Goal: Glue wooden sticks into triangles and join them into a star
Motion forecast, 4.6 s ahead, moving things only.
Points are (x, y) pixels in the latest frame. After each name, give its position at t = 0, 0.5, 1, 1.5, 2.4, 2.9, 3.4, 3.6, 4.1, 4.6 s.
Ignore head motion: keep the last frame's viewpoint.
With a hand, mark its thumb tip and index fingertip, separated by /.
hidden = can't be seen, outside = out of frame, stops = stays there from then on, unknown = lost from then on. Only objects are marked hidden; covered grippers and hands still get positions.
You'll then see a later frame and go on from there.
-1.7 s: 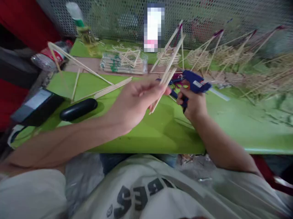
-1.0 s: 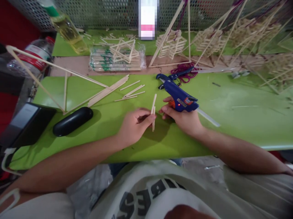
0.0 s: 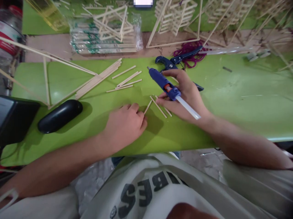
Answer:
blue hot glue gun: (166, 85) (169, 98) (167, 106) (186, 79) (175, 91) (175, 91) (173, 92) (173, 92) (172, 93) (175, 91)
short wooden stick: (165, 108) (167, 115) (165, 127) (154, 123) (152, 121) stops
left hand: (143, 117)/(137, 121) (146, 105)/(144, 104) (153, 122)/(156, 122) (142, 121)/(139, 126) (139, 121)/(140, 118) (140, 122)/(140, 122) (139, 122)/(140, 122) (140, 121)/(140, 122) (139, 121)/(140, 123) (138, 121)/(140, 120)
right hand: (155, 102)/(164, 75) (156, 114)/(166, 77) (154, 127)/(156, 86) (164, 97)/(173, 78) (160, 107)/(164, 101) (159, 107)/(162, 105) (159, 109)/(163, 101) (159, 110)/(163, 103) (158, 110)/(161, 99) (159, 101)/(162, 101)

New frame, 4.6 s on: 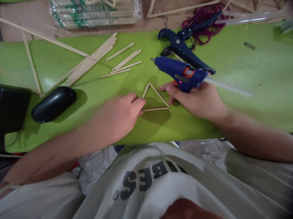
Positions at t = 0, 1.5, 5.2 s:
blue hot glue gun: (181, 73) (224, 94) hidden
short wooden stick: (145, 94) (139, 97) (149, 84)
left hand: (138, 110)/(140, 109) (148, 108)/(135, 98) unknown
right hand: (161, 87)/(164, 87) (201, 111)/(191, 101) unknown

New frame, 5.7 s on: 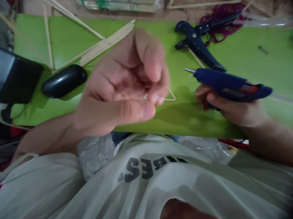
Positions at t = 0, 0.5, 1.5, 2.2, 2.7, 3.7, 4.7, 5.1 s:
blue hot glue gun: (230, 86) (224, 108) (215, 108) (215, 109) (215, 108) (215, 108) (219, 107) (222, 105)
short wooden stick: (146, 96) (153, 86) (152, 87) (152, 86) stops
right hand: (201, 98)/(196, 96) (207, 120)/(211, 115) (200, 115)/(212, 113) (202, 117)/(213, 115) (200, 115)/(212, 113) (200, 115)/(211, 114) (203, 118)/(211, 113) (204, 117)/(211, 112)

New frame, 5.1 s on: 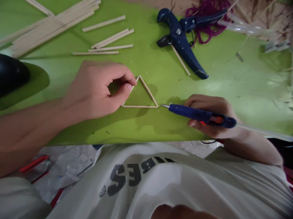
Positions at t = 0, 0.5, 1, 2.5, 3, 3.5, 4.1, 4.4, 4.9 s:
blue hot glue gun: (201, 116) (199, 118) (194, 121) (213, 110) (235, 85) (287, 27) (188, 77) stops
left hand: (128, 84)/(134, 86) (129, 81)/(134, 86) (130, 84)/(134, 85) (130, 83)/(133, 85) (126, 76)/(126, 75) (128, 86)/(125, 88) (119, 62)/(116, 72) (133, 85)/(122, 91) (129, 91)/(122, 98)
right hand: (184, 127)/(191, 122) (183, 128)/(190, 124) (182, 130)/(188, 124) (192, 119)/(190, 114) unknown

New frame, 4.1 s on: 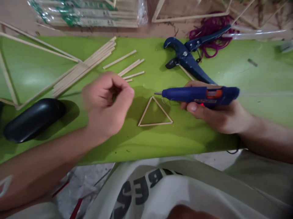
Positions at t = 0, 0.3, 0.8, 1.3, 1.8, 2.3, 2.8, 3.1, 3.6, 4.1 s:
left hand: (137, 92)/(135, 100) (148, 105)/(139, 113) (143, 110)/(138, 117) (143, 107)/(138, 115) (144, 108)/(138, 115) (144, 107)/(139, 115) (146, 105)/(138, 116) (144, 101)/(139, 112) (146, 105)/(145, 114) (146, 105)/(147, 113)
right hand: (182, 111)/(184, 105) (184, 106)/(182, 107) (184, 103)/(182, 105) (184, 104)/(183, 107) (183, 104)/(182, 105) (183, 103)/(185, 107) (185, 101)/(185, 105) (186, 103)/(184, 104) (185, 103)/(181, 102) (183, 105)/(182, 102)

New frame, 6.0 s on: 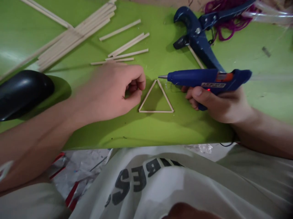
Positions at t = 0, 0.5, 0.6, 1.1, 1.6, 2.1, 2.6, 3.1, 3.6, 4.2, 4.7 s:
left hand: (135, 89)/(140, 92) (139, 89)/(144, 91) (139, 89)/(143, 91) (139, 89)/(146, 86) (140, 89)/(144, 83) (141, 90)/(144, 84) (142, 91)/(144, 83) (143, 88)/(143, 81) stops
right hand: (189, 91)/(189, 96) (188, 91)/(191, 99) (187, 91)/(192, 100) (187, 92)/(194, 101) (186, 92)/(193, 101) (186, 92)/(193, 101) (185, 92)/(193, 101) (186, 92)/(193, 102) (185, 92)/(193, 101) (183, 93)/(194, 103) (188, 92)/(191, 99)

